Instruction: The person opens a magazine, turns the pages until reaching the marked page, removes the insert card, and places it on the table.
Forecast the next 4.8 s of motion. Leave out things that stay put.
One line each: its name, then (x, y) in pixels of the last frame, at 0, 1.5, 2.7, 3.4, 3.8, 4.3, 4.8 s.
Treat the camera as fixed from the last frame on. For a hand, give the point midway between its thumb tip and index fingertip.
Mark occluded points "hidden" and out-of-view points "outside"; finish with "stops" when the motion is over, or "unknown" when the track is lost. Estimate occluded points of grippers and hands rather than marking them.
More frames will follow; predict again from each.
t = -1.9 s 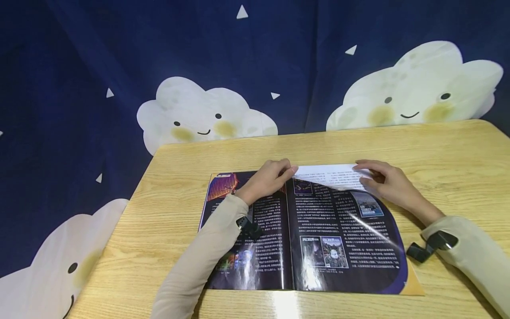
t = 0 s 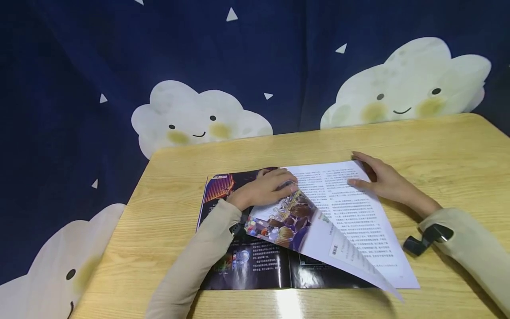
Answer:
left hand: (299, 186) (264, 205) (305, 181) (309, 187) (309, 181) (305, 175) (306, 181)
right hand: (352, 168) (351, 170) (351, 170) (355, 168) (358, 164) (362, 157) (355, 163)

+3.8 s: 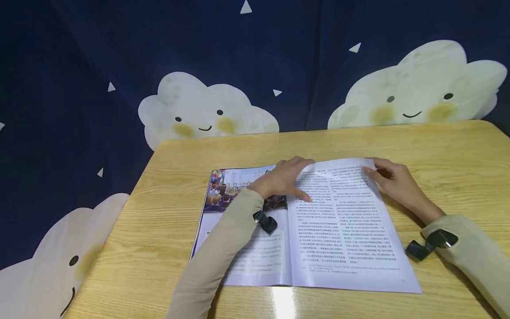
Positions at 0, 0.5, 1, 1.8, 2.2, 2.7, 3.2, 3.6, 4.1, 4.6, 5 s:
left hand: (316, 180) (312, 174) (313, 181) (315, 183) (304, 190) (291, 197) (308, 180) (309, 181) (308, 174) (303, 178) (307, 181)
right hand: (366, 166) (371, 158) (363, 165) (366, 165) (364, 167) (367, 166) (364, 167) (368, 173) (370, 162) (359, 174) (362, 174)

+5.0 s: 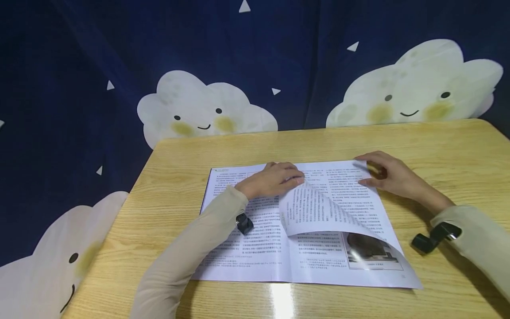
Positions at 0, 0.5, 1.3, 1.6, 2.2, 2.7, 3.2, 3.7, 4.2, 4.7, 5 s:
left hand: (305, 179) (306, 180) (294, 190) (284, 195) (305, 179) (306, 183) (306, 162) (309, 175) (307, 187) (295, 197) (284, 200)
right hand: (359, 172) (363, 168) (365, 168) (365, 169) (365, 177) (369, 176) (370, 170) (366, 172) stops

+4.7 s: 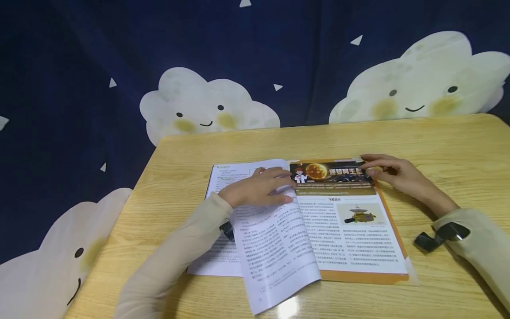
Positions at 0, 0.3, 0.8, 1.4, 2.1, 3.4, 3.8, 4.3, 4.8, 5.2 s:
left hand: (296, 194) (285, 197) (244, 200) (272, 172) (317, 180) (318, 178) (322, 168) (317, 179) (317, 194) (310, 194)
right hand: (367, 169) (367, 170) (366, 170) (361, 168) (362, 165) (368, 170) (382, 147) (376, 152) (370, 156) (368, 158)

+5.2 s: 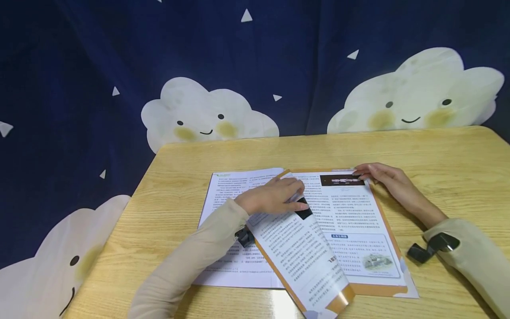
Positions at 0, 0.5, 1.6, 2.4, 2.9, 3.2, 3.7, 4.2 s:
left hand: (308, 202) (302, 205) (292, 201) unknown
right hand: (365, 167) (360, 175) (356, 177) (359, 174) (363, 175) (364, 173) (371, 160) (367, 163)

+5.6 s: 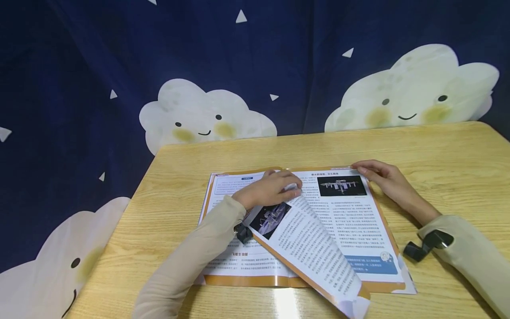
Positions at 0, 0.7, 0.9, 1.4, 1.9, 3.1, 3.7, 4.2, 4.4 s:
left hand: (302, 191) (298, 192) (292, 195) (293, 194) (303, 187) (302, 172) (310, 188) (305, 195) (303, 195)
right hand: (358, 167) (356, 171) (356, 174) (357, 174) (362, 167) (369, 160) (365, 164) stops

